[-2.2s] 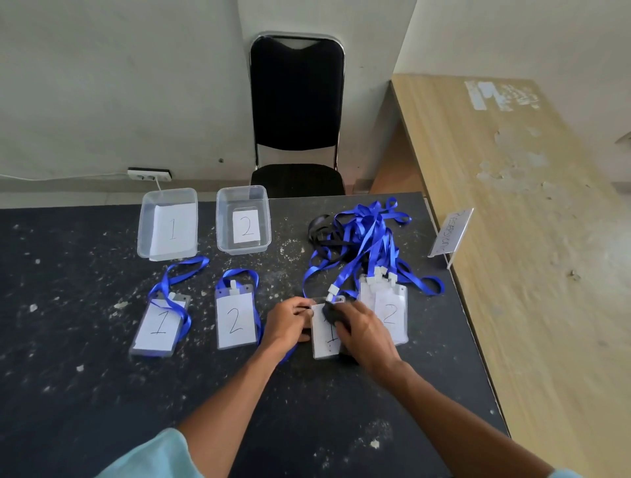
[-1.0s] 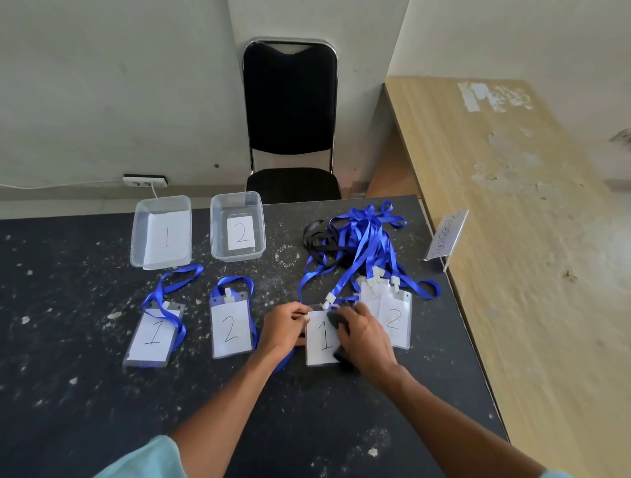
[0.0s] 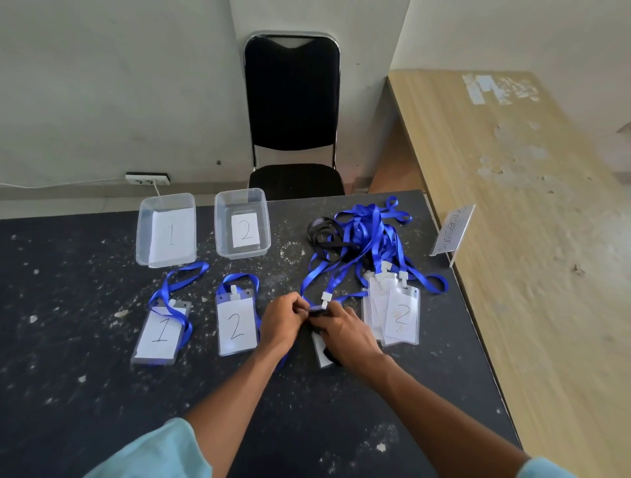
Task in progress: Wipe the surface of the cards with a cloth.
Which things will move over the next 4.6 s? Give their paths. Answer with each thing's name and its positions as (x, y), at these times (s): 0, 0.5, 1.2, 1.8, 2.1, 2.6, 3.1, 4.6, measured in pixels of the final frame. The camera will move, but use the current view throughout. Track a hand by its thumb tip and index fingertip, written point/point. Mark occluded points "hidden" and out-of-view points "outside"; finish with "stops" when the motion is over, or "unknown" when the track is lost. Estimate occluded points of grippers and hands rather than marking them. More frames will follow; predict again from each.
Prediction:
dark grey cloth: (325, 330) (361, 356) (382, 385) (373, 352) (329, 317) (329, 325) (350, 352) (375, 357)
card badge marked 1 with blue lanyard: (323, 345) (330, 335) (328, 333) (329, 331) (329, 341) (327, 342) (322, 331) (272, 262)
left hand: (305, 316)/(308, 312) (302, 310)/(311, 309) (336, 284)/(323, 298) (304, 307)/(317, 305) (303, 310)/(315, 305) (304, 310)/(315, 307) (296, 305)/(309, 302) (245, 231)/(251, 229)
right hand: (323, 329)/(305, 318) (359, 348)/(361, 344) (347, 311)/(334, 312) (376, 346)/(376, 334) (332, 313)/(322, 298) (330, 321)/(317, 309) (351, 351)/(346, 340) (310, 250)/(306, 255)

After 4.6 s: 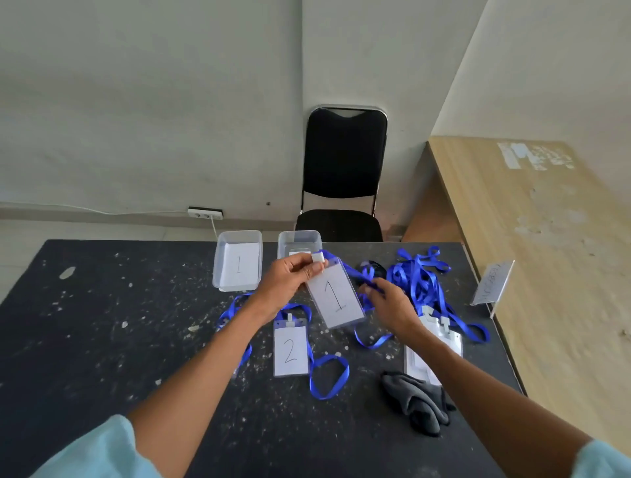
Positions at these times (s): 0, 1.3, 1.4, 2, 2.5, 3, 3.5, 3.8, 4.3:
dark grey cloth: (418, 401) (418, 401) (418, 401) (418, 401) (395, 392) (462, 411) (459, 408) (435, 378) (376, 379)
card badge marked 1 with blue lanyard: (335, 295) (226, 346) (226, 351) stops
card badge marked 2 with blue lanyard: (447, 347) (447, 347) (447, 347) (447, 347) (447, 347) (447, 347) (447, 352) (397, 364) (382, 378)
left hand: (321, 266)/(323, 265) (207, 335)/(213, 330) (208, 341)/(212, 336) (237, 317)/(241, 311) (387, 357)/(391, 356) (437, 352)/(432, 349) (432, 345)/(434, 346) (385, 362)/(385, 352) (364, 358)/(369, 360)
right hand: (367, 287)/(362, 292) (233, 345)/(245, 338) (234, 352)/(247, 341) (295, 342)/(292, 335) (405, 403)/(398, 376) (463, 391)/(476, 365) (459, 389)/(474, 359) (437, 370)/(440, 353) (386, 382)/(370, 370)

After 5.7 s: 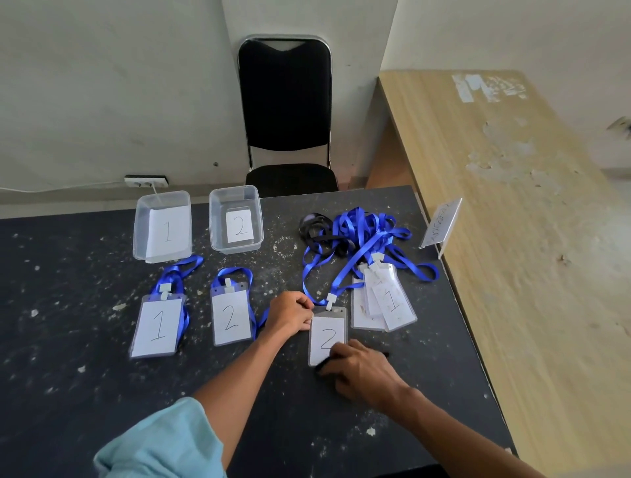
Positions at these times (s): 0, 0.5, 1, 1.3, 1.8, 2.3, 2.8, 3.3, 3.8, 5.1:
dark grey cloth: (328, 367) (345, 325) (325, 322) (335, 382) (359, 368) (359, 356) (355, 351) (313, 362) (316, 379) (359, 368)
card badge marked 2 with blue lanyard: (327, 337) (325, 341) (323, 342) (327, 339) (325, 339) (319, 333) (326, 347) (323, 342) (321, 346) (323, 296)
left hand: (305, 319)/(312, 312) (307, 316)/(312, 312) (305, 316)/(310, 312) (305, 316)/(311, 312) (307, 316)/(310, 310) (326, 283)/(321, 296) (303, 314)/(301, 309) (307, 322)/(308, 320) (308, 320)/(309, 319) (322, 257)/(328, 250)
right hand: (335, 372)/(317, 365) (346, 317)/(336, 306) (327, 330)/(311, 319) (336, 380)/(321, 375) (355, 343)/(345, 340) (349, 325)/(329, 310) (350, 328)/(340, 314) (322, 368)/(305, 360) (329, 385)/(309, 384) (342, 287)/(333, 280)

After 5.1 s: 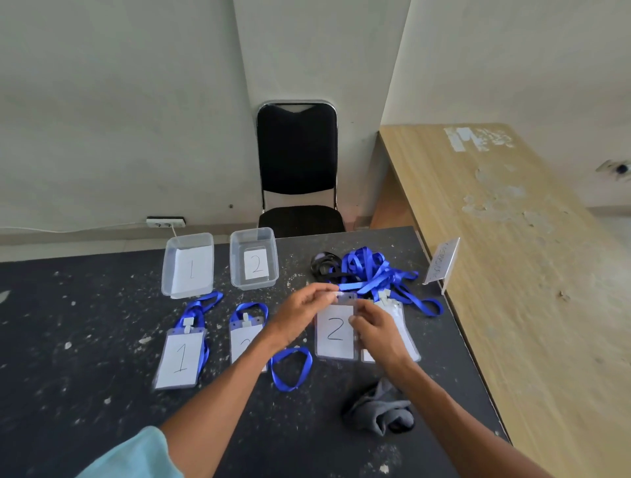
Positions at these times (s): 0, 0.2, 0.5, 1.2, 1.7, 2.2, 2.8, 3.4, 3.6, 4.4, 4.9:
dark grey cloth: (380, 409) (380, 409) (380, 409) (380, 409) (380, 409) (380, 409) (380, 409) (380, 409) (380, 409) (365, 407) (408, 381)
card badge marked 2 with blue lanyard: (335, 329) (335, 329) (319, 294) (243, 313) (247, 351) (253, 384) (246, 347) stops
left hand: (334, 293)/(340, 286) (328, 298)/(331, 293) (300, 272)/(302, 276) (233, 285)/(231, 282) (223, 328)/(218, 316) (230, 351)/(225, 351) (222, 333)/(223, 322) (231, 335)/(225, 321) (229, 333)/(226, 322) (360, 337)/(364, 334) (376, 327)/(372, 315)
right hand: (353, 319)/(344, 313) (369, 310)/(354, 289) (340, 327)/(335, 325) (249, 304)/(243, 305) (270, 333)/(266, 331) (260, 362)/(267, 354) (264, 327)/(263, 325) (263, 333)/(264, 325) (265, 332)/(267, 325) (360, 424)/(361, 387) (402, 390)/(397, 370)

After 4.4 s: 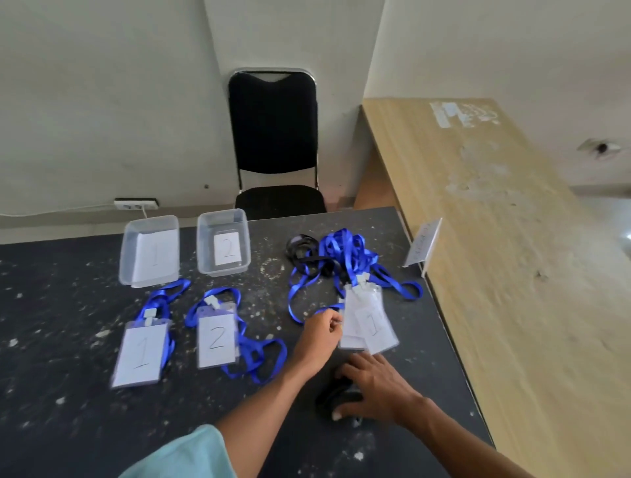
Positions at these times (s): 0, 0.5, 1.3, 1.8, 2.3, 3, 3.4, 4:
dark grey cloth: (338, 399) (392, 367) (363, 329) (366, 322) (345, 336) (336, 357) (319, 333) (339, 337)
card badge marked 1 with blue lanyard: (374, 321) (373, 319) (351, 345) (352, 344) (329, 353) stops
left hand: (336, 324)/(340, 320) (353, 313)/(349, 300) (330, 325)/(335, 318) (330, 323)/(335, 318) (309, 329)/(314, 324) (304, 333)/(310, 327) stops
right hand: (334, 415)/(337, 375) (378, 378)/(374, 357) (355, 329)/(352, 319) (363, 324)/(356, 312) (339, 341)/(330, 332) (340, 359)/(328, 349) (325, 329)/(317, 320) (340, 331)/(331, 323)

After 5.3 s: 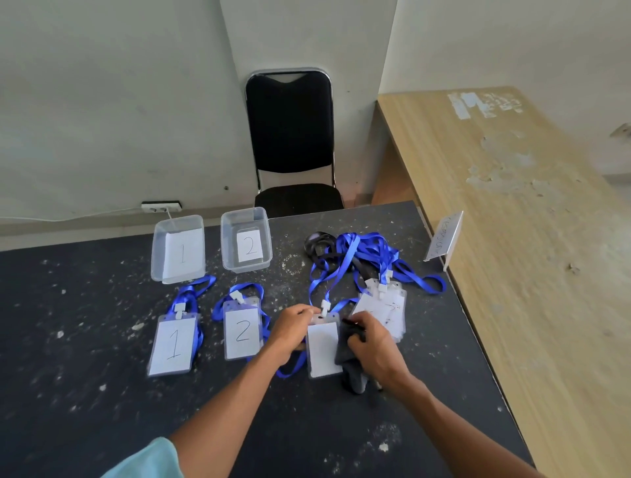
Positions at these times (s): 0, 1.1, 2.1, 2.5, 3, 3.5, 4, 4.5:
dark grey cloth: (351, 358) (324, 362) (331, 360) (340, 369) (333, 380) (334, 396) stops
card badge marked 1 with blue lanyard: (323, 347) (319, 350) (316, 325) (306, 333) (318, 333) (317, 330) (308, 331) (297, 314)
left hand: (310, 312)/(324, 312) (295, 333)/(311, 327) (282, 309)/(297, 306) (272, 311)/(284, 305) (282, 312)/(298, 308) (300, 304)/(314, 300) (303, 300)/(306, 282) (280, 285)/(288, 280)
right hand: (355, 337)/(348, 320) (326, 361)/(313, 359) (336, 346)/(333, 344) (351, 337)/(346, 342) (310, 398)/(292, 390) (305, 343)/(312, 323) (329, 327)/(317, 319) (328, 288)/(323, 288)

